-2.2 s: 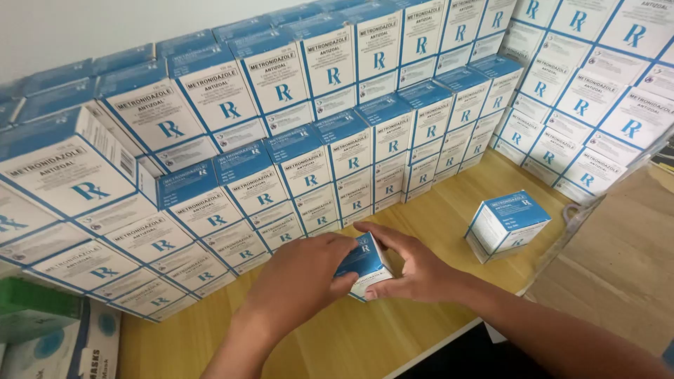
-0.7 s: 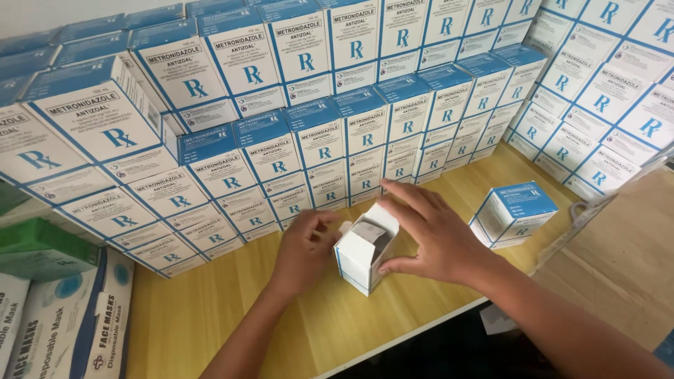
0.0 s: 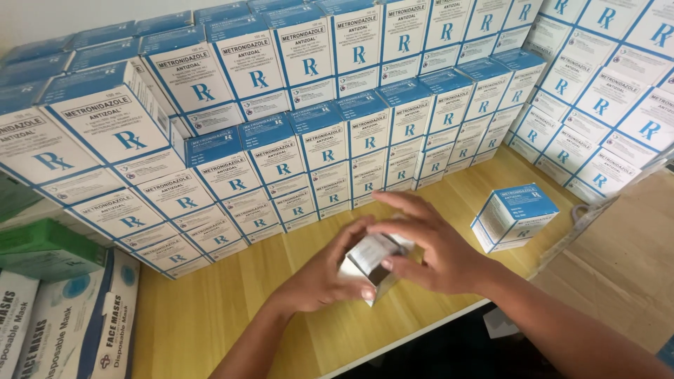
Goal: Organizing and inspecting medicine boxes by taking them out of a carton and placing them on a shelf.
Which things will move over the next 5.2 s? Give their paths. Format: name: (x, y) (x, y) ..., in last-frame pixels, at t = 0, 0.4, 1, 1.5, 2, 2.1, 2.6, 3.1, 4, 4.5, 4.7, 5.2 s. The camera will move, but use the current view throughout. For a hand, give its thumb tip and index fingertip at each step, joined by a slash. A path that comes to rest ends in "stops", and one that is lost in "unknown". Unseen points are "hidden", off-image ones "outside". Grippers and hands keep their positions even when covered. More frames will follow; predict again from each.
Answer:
blue and white Metronidazole box: (371, 268) (380, 266) (369, 277) (372, 272) (397, 263) (397, 263) (397, 263) (397, 263) (397, 263) (410, 263) (394, 261) (383, 259)
folded white paper leaflet: (371, 253) (414, 196) (432, 222) (456, 257) stops
clear plastic medicine bottle: hidden (378, 259) (378, 242) (377, 225) (388, 234) (388, 234) (386, 237) (364, 219) (337, 181) (410, 232) (404, 235) (377, 247)
left hand: (374, 297)/(366, 218) (377, 290)/(377, 232) (376, 291)/(378, 233) (371, 294)/(369, 211) (391, 270)/(371, 232) (391, 267)/(371, 230) (394, 274)/(373, 227) (327, 229)/(353, 210) (350, 242)/(296, 197) (425, 282)/(380, 214) (397, 274)/(352, 200) (372, 282)/(354, 199)
right hand: (389, 257)/(374, 222) (438, 190)/(433, 182) (369, 273)/(365, 253) (418, 179)/(404, 180) (419, 177)/(403, 188) (418, 177)/(402, 188) (415, 182)/(400, 192) (420, 179)/(396, 175) (369, 173)/(364, 138) (426, 228)/(418, 199) (422, 233)/(417, 205) (437, 213)/(431, 204)

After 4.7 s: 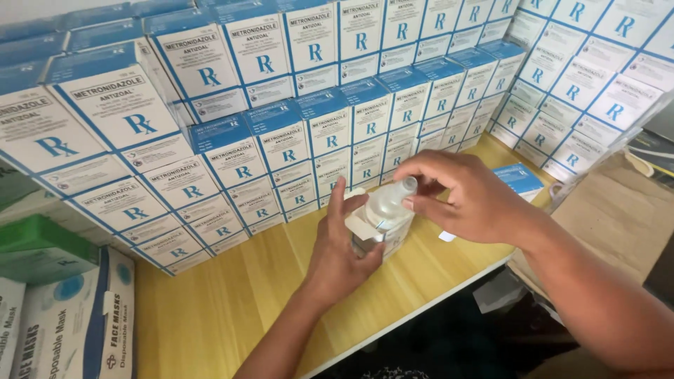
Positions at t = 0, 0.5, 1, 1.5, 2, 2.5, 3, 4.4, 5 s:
blue and white Metronidazole box: (379, 234) (368, 232) (361, 229) (361, 229) (361, 229) (361, 229) (361, 229) (360, 228) (258, 74)
folded white paper leaflet: (448, 235) (448, 235) (417, 182) (365, 184) (358, 200) (362, 207) (365, 215) hidden hidden
clear plastic medicine bottle: (388, 207) (361, 223) (361, 223) (361, 223) (361, 223) (361, 223) (361, 223) hidden hidden
left hand: (381, 249)/(336, 180) (358, 257)/(337, 178) (337, 185)/(347, 159) (319, 180)/(340, 178) (346, 217)/(350, 210) (350, 227)/(348, 224) (300, 214)/(325, 172) (359, 248)/(351, 225) (190, 98)/(162, 47)
right hand: (404, 204)/(398, 178) (416, 188)/(411, 181) (429, 184)/(426, 178) (414, 187)/(408, 175) (377, 209)/(368, 198) (381, 218)/(377, 213) (390, 193)/(367, 164) (380, 236)/(381, 223) (271, 111)/(292, 59)

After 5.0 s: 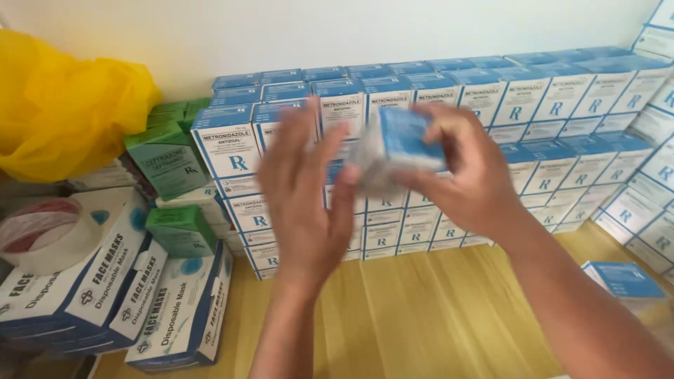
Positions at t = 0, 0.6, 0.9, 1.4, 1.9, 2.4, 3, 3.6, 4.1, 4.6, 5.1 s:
blue and white Metronidazole box: (400, 151) (346, 142) (347, 154) stops
blue and white Metronidazole box: (623, 286) (623, 286) (623, 286) (623, 315) (509, 301) (508, 330) (497, 320) (504, 320) (508, 319) (507, 322) (510, 317)
folded white paper leaflet: hidden hidden hidden hidden hidden hidden hidden hidden (497, 301) (501, 308) (561, 270)
left hand: (352, 164)/(343, 126) (336, 162)/(310, 132) (336, 165)/(306, 133) (528, 286)/(528, 243) (488, 310)/(488, 281) (473, 293)/(485, 268) (467, 282)/(470, 286) (494, 326)/(484, 295) (485, 333)/(481, 308) (509, 350)/(491, 279) (510, 347)/(491, 273)
right hand: (401, 179)/(428, 141) (351, 163)/(352, 132) (391, 205)/(397, 152) (639, 343)/(607, 276) (492, 326)/(506, 265) (499, 352)/(515, 281) (503, 343)/(510, 288) (513, 348)/(518, 309) (515, 344)/(521, 288) (510, 327)/(508, 293) (565, 252)/(560, 238)

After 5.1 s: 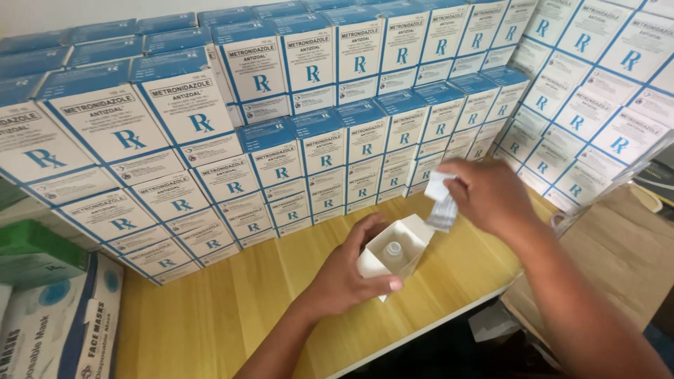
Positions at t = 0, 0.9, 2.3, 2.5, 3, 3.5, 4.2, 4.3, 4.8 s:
blue and white Metronidazole box: (394, 258) (387, 266) (387, 269) (387, 269) (390, 258) (385, 256) (380, 255) stops
folded white paper leaflet: (441, 200) hidden hidden hidden (448, 206) (448, 206) (431, 194) (456, 210) (437, 266)
clear plastic medicine bottle: (394, 253) (393, 253) (375, 240) (388, 235) (395, 227) (390, 245) (380, 246) stops
left hand: (401, 284)/(382, 217) (396, 285)/(374, 214) (349, 262)/(354, 227) (397, 275)/(361, 222) (407, 275)/(357, 202) (378, 277)/(355, 194) (364, 217)/(374, 196) (372, 201)/(393, 181) (398, 245)/(401, 233)
right hand: (444, 182)/(440, 170) (397, 248)/(395, 233) (428, 208)/(409, 202) (435, 195)/(416, 185) (417, 222)/(413, 191) (398, 247)/(391, 239) (439, 185)/(437, 174) (445, 185)/(440, 177) (421, 257)/(413, 230)

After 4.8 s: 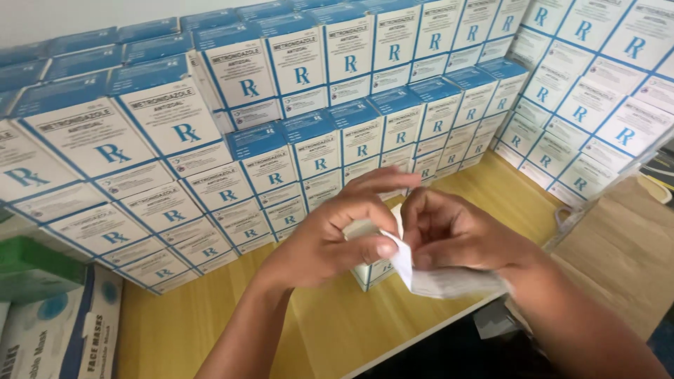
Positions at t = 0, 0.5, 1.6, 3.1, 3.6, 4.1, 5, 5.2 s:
blue and white Metronidazole box: (373, 265) (373, 265) (373, 265) (373, 265) (380, 258) (378, 260) (263, 99) (235, 96)
folded white paper leaflet: (432, 274) (372, 233) (381, 230) (381, 241) hidden hidden hidden hidden
left hand: (392, 250)/(396, 238) (355, 201)/(358, 194) (361, 226)/(370, 227) (329, 247)/(352, 193) (379, 246)/(373, 188) (369, 267)/(367, 249) (267, 142)/(240, 104) (246, 136)/(201, 96)
right hand: (418, 260)/(410, 232) (427, 261)/(355, 242) (406, 235)/(404, 225) (412, 221)/(396, 193) (400, 243)/(383, 198) (396, 254)/(396, 247) (283, 132)/(294, 82) (267, 135)/(265, 82)

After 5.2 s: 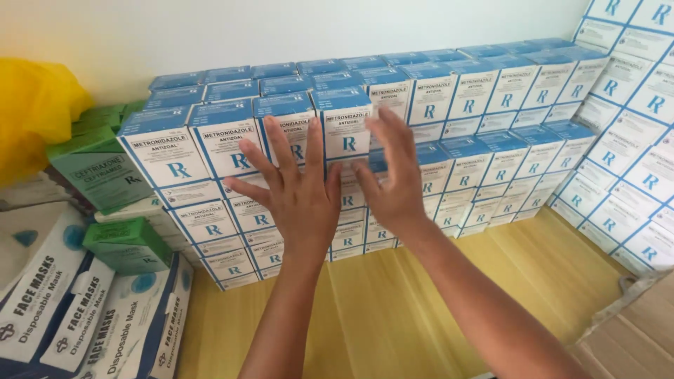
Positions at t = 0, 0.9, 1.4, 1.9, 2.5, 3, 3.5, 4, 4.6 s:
blue and white Metronidazole box: (345, 128) (360, 152) hidden hidden hidden hidden hidden hidden hidden
left hand: (339, 161)/(315, 126) (488, 277)/(492, 233) outside outside outside outside outside outside outside
right hand: (358, 162)/(368, 121) (533, 266)/(555, 224) outside outside outside outside outside outside outside

